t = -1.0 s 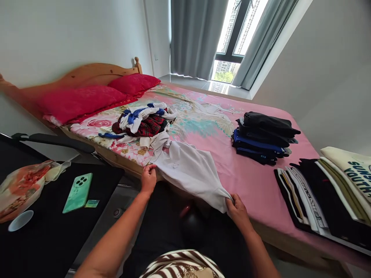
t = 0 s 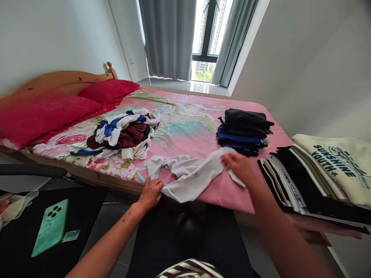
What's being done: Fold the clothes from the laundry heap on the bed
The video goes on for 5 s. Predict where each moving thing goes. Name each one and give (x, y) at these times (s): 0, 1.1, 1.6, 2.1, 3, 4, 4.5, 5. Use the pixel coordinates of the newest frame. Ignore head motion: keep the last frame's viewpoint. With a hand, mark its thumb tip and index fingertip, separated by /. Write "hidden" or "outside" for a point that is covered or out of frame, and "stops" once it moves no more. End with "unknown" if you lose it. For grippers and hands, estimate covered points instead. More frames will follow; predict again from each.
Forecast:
white long-sleeved shirt: (196, 176) (199, 171) (206, 177) (207, 184) (216, 195) (225, 213) (234, 232) (209, 120)
left hand: (165, 194)/(166, 188) (174, 195)/(170, 197) (179, 198)/(183, 209) (214, 255)/(213, 249) (176, 202)/(175, 200) unknown
right hand: (215, 168)/(217, 175) (215, 172)/(213, 170) (225, 185)/(224, 185) (221, 214)/(212, 216) (259, 230)/(256, 226) unknown

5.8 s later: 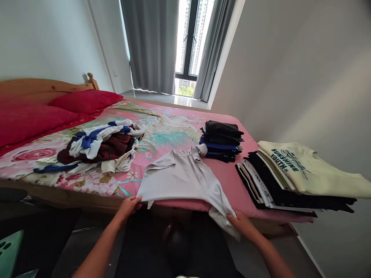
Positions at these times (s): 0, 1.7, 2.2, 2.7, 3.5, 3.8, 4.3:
white long-sleeved shirt: (184, 179) (185, 181) (185, 180) (185, 178) (166, 169) (167, 171) (168, 172)
left hand: (145, 197)/(141, 201) (148, 202)/(147, 207) unknown
right hand: (228, 217)/(226, 218) (221, 198)/(221, 204) unknown

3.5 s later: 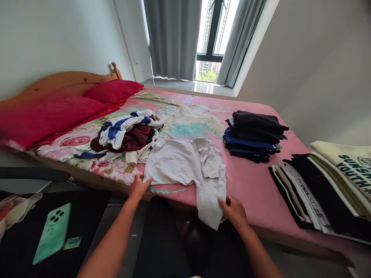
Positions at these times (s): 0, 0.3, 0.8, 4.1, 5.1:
right hand: (221, 198)/(225, 203) (235, 197)/(231, 200) (242, 211)/(242, 204) (233, 198)/(233, 203) (229, 167)/(230, 172)

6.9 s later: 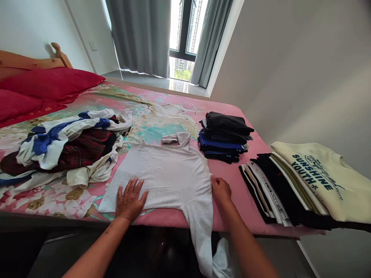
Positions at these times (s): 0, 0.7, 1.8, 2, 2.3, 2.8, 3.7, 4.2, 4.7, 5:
left hand: (145, 192)/(143, 180) (134, 201)/(131, 188) (150, 152)/(149, 148) (160, 141)/(159, 139) (172, 138)/(171, 134) (168, 136)/(171, 134) (169, 131)/(169, 131) (163, 171)/(160, 172) (167, 124)/(168, 129) (175, 125)/(177, 125)
right hand: (213, 177)/(214, 181) (198, 192)/(201, 182) (198, 190)/(200, 180) stops

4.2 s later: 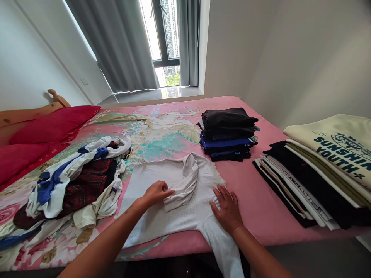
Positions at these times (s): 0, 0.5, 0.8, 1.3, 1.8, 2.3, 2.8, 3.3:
white long-sleeved shirt: (171, 199) (170, 196) (171, 196) (179, 195) (176, 196) (178, 192) (175, 192) (175, 193)
left hand: (169, 191)/(166, 192) (161, 139)/(163, 145) (170, 138)/(173, 137) (200, 154)/(205, 153) (205, 152)/(207, 150) (187, 165)/(185, 157) (155, 175)/(150, 167) (135, 232)/(136, 217)

